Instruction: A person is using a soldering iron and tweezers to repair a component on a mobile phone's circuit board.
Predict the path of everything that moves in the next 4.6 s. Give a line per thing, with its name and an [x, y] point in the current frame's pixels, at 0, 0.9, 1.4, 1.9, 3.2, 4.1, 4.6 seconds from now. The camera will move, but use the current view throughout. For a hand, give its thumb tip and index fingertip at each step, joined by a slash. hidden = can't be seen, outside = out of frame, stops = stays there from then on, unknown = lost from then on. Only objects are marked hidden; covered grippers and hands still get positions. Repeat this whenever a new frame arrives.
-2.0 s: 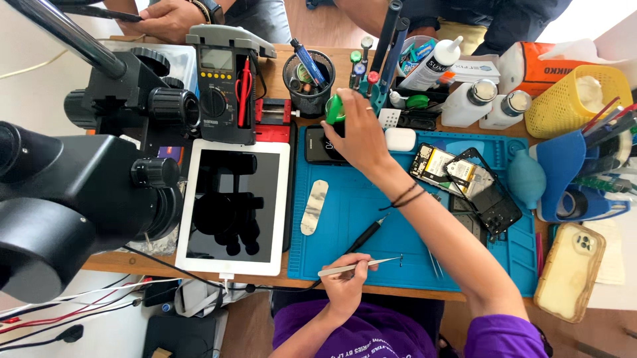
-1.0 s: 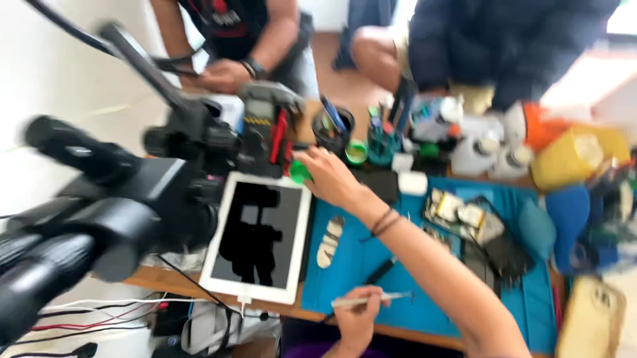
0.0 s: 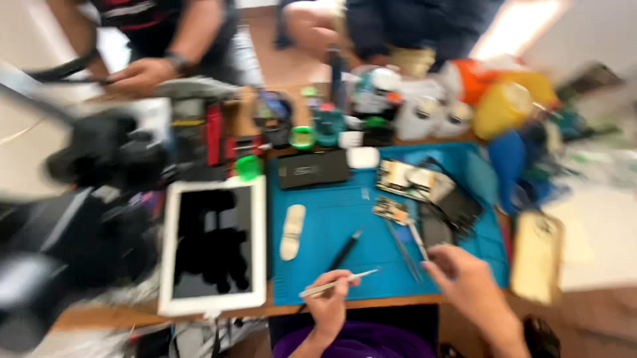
silver metal tweezers: [406, 257] [433, 200] [334, 140] [332, 138] [414, 204] [421, 271] [421, 271]
left hand: [343, 277]/[349, 273] [342, 274]/[347, 274] [345, 270]/[350, 268] [346, 272]/[351, 268] [335, 265]/[340, 263] [344, 271]/[347, 269] [345, 272]/[348, 270]
right hand: [425, 267]/[428, 254] [421, 208]/[420, 210] [321, 142]/[326, 139] [323, 140]/[327, 137] [404, 200]/[410, 202] [409, 271]/[424, 273] [409, 271]/[425, 272]

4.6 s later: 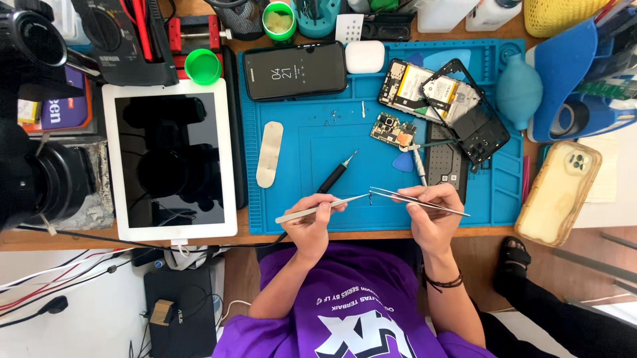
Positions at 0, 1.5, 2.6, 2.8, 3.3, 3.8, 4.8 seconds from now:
silver metal tweezers: [320, 208] [322, 212] [277, 189] [281, 206] [297, 233] [301, 224] [326, 227]
silver metal tweezers: [420, 202] [423, 204] [394, 196] [339, 202] [312, 209] [372, 202] [396, 205]
tiny black flex cable component: [370, 198] [374, 207] [333, 188] [336, 201] [353, 221] [347, 201] [372, 204]
black soldering iron: [330, 180] [330, 180] [330, 180] [330, 180] [315, 197] stops
left hand: [329, 199]/[333, 197] [332, 204]/[336, 205] [289, 181]/[293, 184] [291, 195]/[295, 197] [307, 223]/[308, 225] [309, 214]/[311, 214] [335, 216]/[329, 223]
right hand: [405, 201]/[423, 202] [424, 203]/[423, 203] [394, 233]/[384, 226] [336, 212]/[331, 208] [301, 215]/[305, 209] [359, 206]/[358, 206] [361, 209]/[391, 212]

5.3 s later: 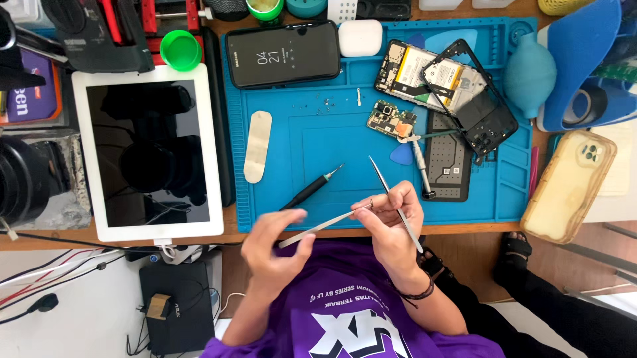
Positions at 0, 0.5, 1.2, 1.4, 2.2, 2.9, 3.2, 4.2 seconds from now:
silver metal tweezers: [320, 228] [329, 207] [323, 189] stops
silver metal tweezers: [397, 206] [396, 199] [407, 197] [407, 196] [397, 182] [397, 183] stops
tiny black flex cable component: [370, 205] [356, 193] [343, 169] stops
left hand: [312, 230]/[302, 214] [317, 216]/[329, 212] [317, 200]/[323, 199] [317, 200]/[323, 199] [315, 196]/[323, 193] stops
right hand: [357, 209]/[394, 209] [350, 205]/[388, 198] [392, 192]/[388, 194] [400, 193]/[379, 180] [386, 174]/[377, 174] [383, 176]/[376, 175] [381, 177]/[374, 176] [375, 177]/[370, 175]

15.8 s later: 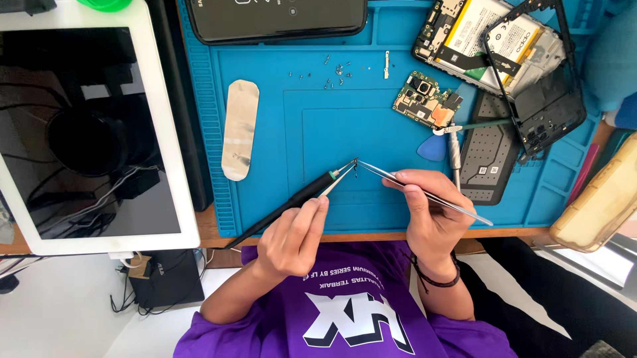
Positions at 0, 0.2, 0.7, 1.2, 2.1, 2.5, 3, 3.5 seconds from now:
silver metal tweezers: [425, 193] [427, 193] [427, 193] [434, 185] [440, 172] stops
right hand: [409, 181]/[400, 178] [410, 180]/[401, 178] [408, 180]/[400, 180] [419, 177]/[406, 173] [427, 165]/[409, 164] [423, 167]/[407, 165] [421, 168]/[405, 166] [426, 167]/[409, 166]

